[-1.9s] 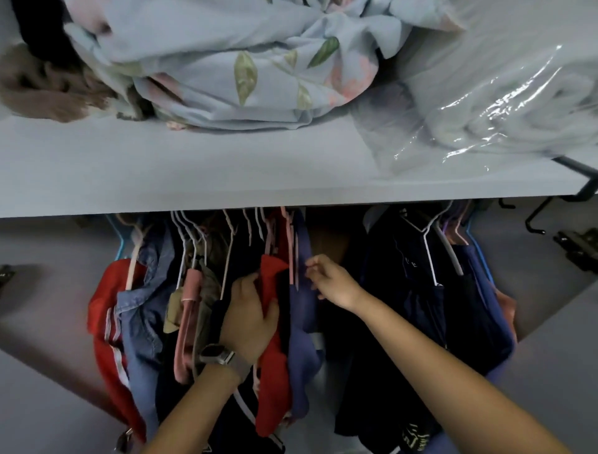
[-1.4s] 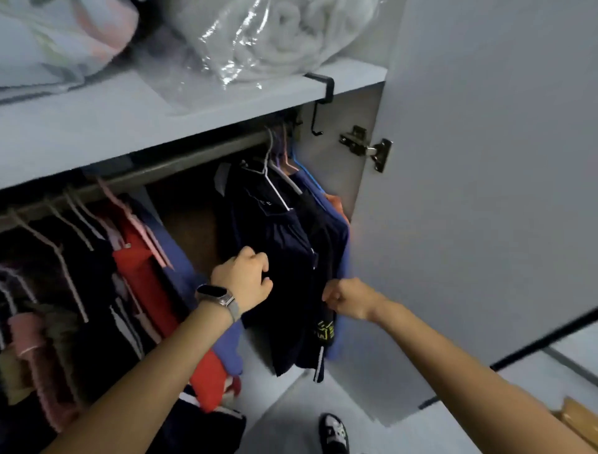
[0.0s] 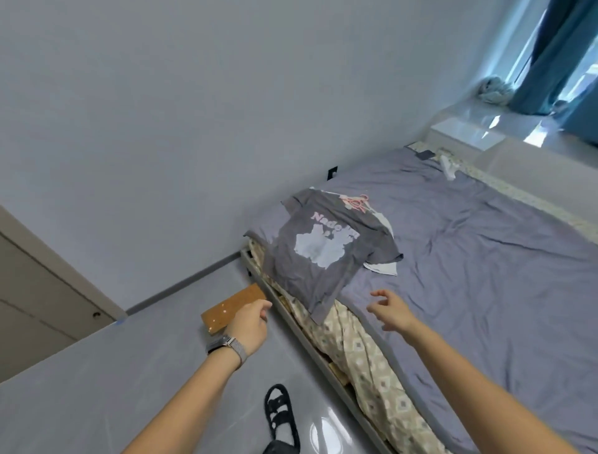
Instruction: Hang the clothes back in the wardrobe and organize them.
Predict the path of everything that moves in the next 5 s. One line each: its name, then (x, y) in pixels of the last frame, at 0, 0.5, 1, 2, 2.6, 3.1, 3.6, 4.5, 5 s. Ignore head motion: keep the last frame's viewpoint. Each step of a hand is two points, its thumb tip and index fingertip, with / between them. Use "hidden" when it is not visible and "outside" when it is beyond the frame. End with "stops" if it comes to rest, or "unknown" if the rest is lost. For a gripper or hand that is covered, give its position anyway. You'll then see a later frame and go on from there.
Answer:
gray printed T-shirt on pink hanger: (323, 245) (323, 245) (323, 245) (330, 242) (343, 236) (342, 238) (324, 213) (315, 206) (308, 271)
white T-shirt on cream hanger: (383, 251) (383, 251) (383, 251) (383, 251) (383, 251) (335, 208) (315, 176) (305, 154) (288, 190)
left hand: (257, 319)/(270, 306) (293, 228)/(297, 224) (319, 209)/(322, 205) (335, 217)/(333, 214) (329, 202)/(324, 213) (328, 203)/(326, 211) (304, 174)/(306, 184) (289, 150)/(289, 164) (238, 196)/(247, 214)
right hand: (370, 306)/(372, 296) (374, 246)/(374, 243) (381, 225)/(381, 225) (361, 225)/(366, 227) (370, 216)/(365, 216) (375, 208)/(375, 216) (355, 177)/(367, 189) (350, 158)/(361, 174) (354, 180)/(348, 181)

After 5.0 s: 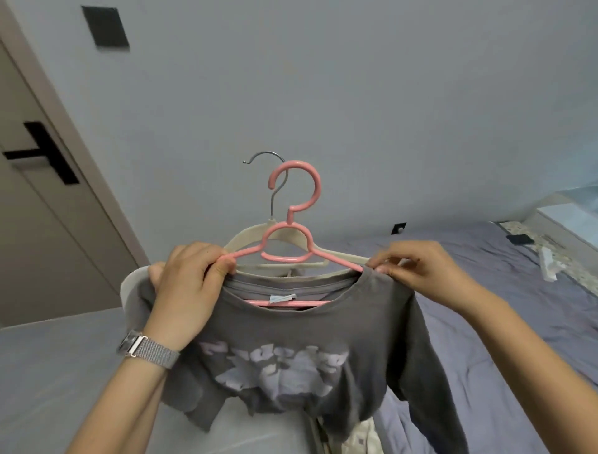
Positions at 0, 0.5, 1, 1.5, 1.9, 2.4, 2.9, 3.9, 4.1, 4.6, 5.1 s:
gray printed T-shirt on pink hanger: (290, 356) outside outside outside outside outside hidden hidden hidden hidden hidden
white T-shirt on cream hanger: (266, 271) outside outside (186, 372) (95, 407) outside hidden hidden hidden hidden hidden
left hand: (226, 255)/(233, 275) outside outside outside unknown
right hand: (376, 269)/(367, 268) (77, 351)/(54, 359) outside outside outside unknown

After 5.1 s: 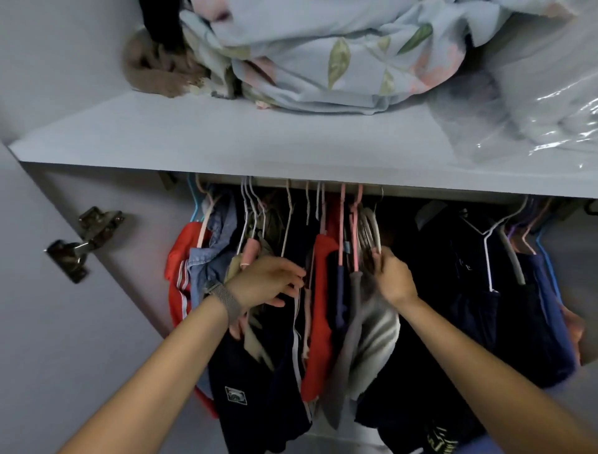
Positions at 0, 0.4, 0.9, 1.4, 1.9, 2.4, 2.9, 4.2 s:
right wardrobe door: (575, 417) (575, 417) (575, 417) (575, 417) outside outside (519, 238) outside
left wardrobe door: (56, 328) (56, 328) (56, 328) (56, 328) (56, 328) (56, 328) (56, 328) (170, 181)
left hand: (294, 271)/(306, 274) (299, 298)/(309, 301) (468, 415)/(489, 445) outside outside outside unknown
right hand: (375, 253)/(373, 256) (372, 300)/(378, 271) outside/(522, 446) unknown

